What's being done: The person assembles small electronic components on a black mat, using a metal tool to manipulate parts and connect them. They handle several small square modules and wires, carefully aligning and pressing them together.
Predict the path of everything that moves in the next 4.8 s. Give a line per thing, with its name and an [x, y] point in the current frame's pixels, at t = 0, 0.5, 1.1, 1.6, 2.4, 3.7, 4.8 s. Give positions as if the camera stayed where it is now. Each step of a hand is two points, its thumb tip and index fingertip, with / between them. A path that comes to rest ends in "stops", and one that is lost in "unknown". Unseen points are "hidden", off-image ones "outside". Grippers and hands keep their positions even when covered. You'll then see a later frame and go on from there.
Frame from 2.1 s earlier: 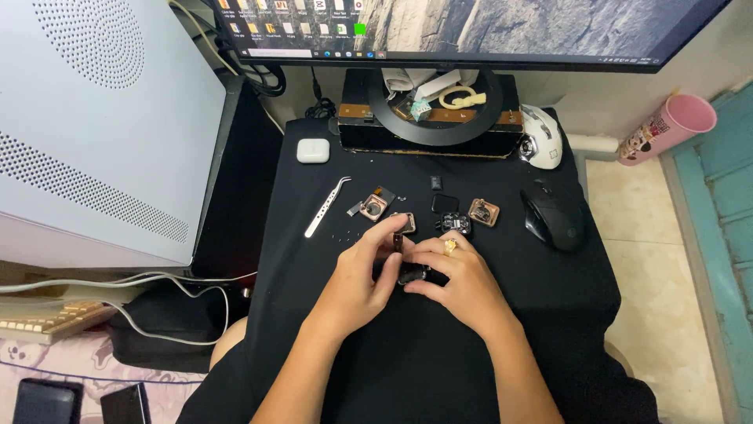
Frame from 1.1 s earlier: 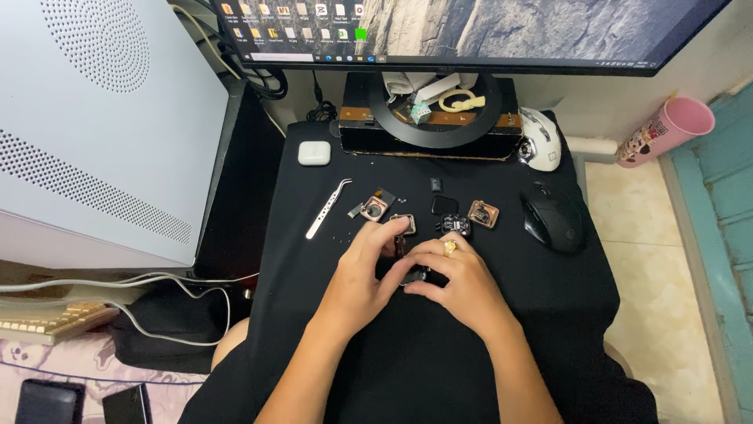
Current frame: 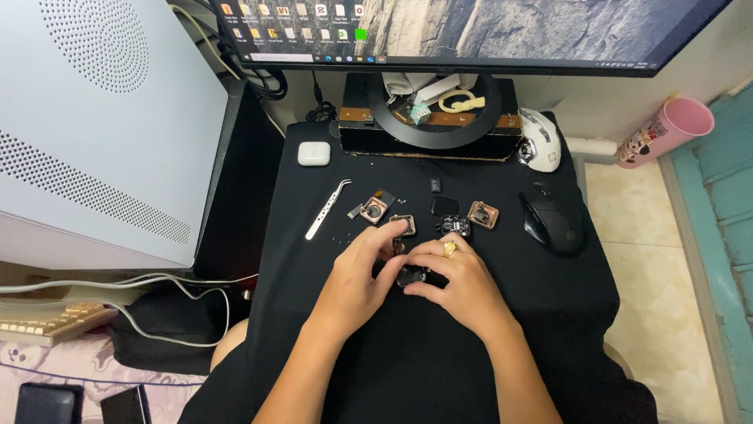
small dark precision screwdriver: [398, 246] [398, 246] [399, 247] [399, 248] [395, 244] [299, 218] [370, 235]
left hand: [402, 259]/[404, 222] [400, 260]/[402, 222] [401, 261]/[406, 223] [402, 262]/[407, 225] [400, 259]/[399, 217] [311, 218]/[273, 178] [382, 247]/[352, 198]
right hand: [403, 288]/[407, 266] [403, 288]/[408, 267] [403, 287]/[407, 266] [404, 288]/[407, 267] [405, 287]/[408, 267] [405, 282]/[404, 260] [409, 261]/[411, 262]

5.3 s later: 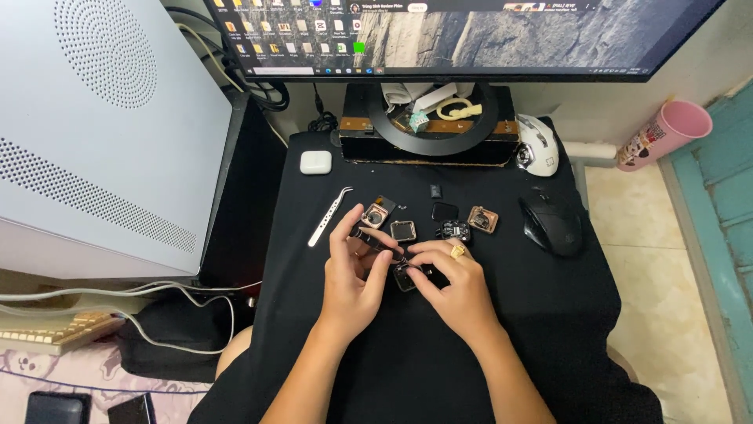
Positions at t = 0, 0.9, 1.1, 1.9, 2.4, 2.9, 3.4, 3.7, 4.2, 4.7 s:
small dark precision screwdriver: [372, 240] [375, 244] [376, 245] [365, 240] [369, 239] [368, 238] [370, 238] [371, 239] [386, 245] [389, 248]
left hand: [384, 253]/[357, 206] [386, 256]/[363, 210] [387, 256]/[365, 211] [379, 247]/[350, 214] [380, 247]/[355, 214] [378, 246]/[355, 212] [383, 245]/[363, 211] [385, 243]/[366, 209] [394, 254]/[388, 221] [396, 260]/[395, 226]
right hand: [411, 265]/[411, 265] [411, 265]/[412, 267] [411, 265]/[411, 265] [403, 289]/[408, 256] stops

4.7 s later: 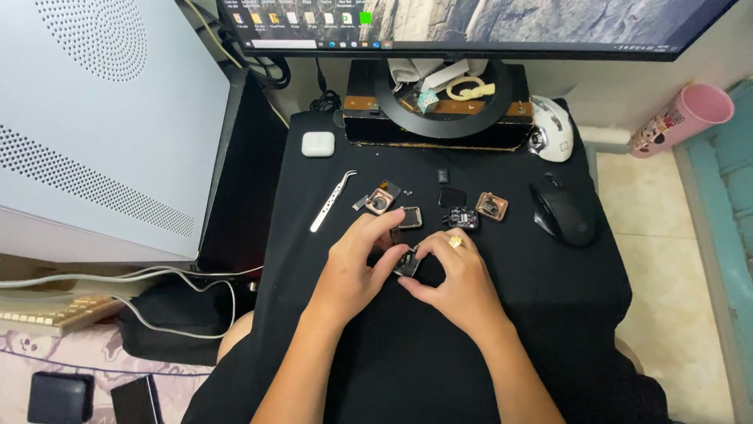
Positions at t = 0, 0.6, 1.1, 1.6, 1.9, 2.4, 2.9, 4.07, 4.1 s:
left hand: [401, 248]/[401, 212] [396, 245]/[400, 210] [400, 246]/[401, 214] [400, 243]/[399, 215] [392, 237]/[394, 213] [396, 239]/[397, 217] [392, 236]/[397, 216] [398, 239]/[395, 219] [397, 238]/[396, 219]

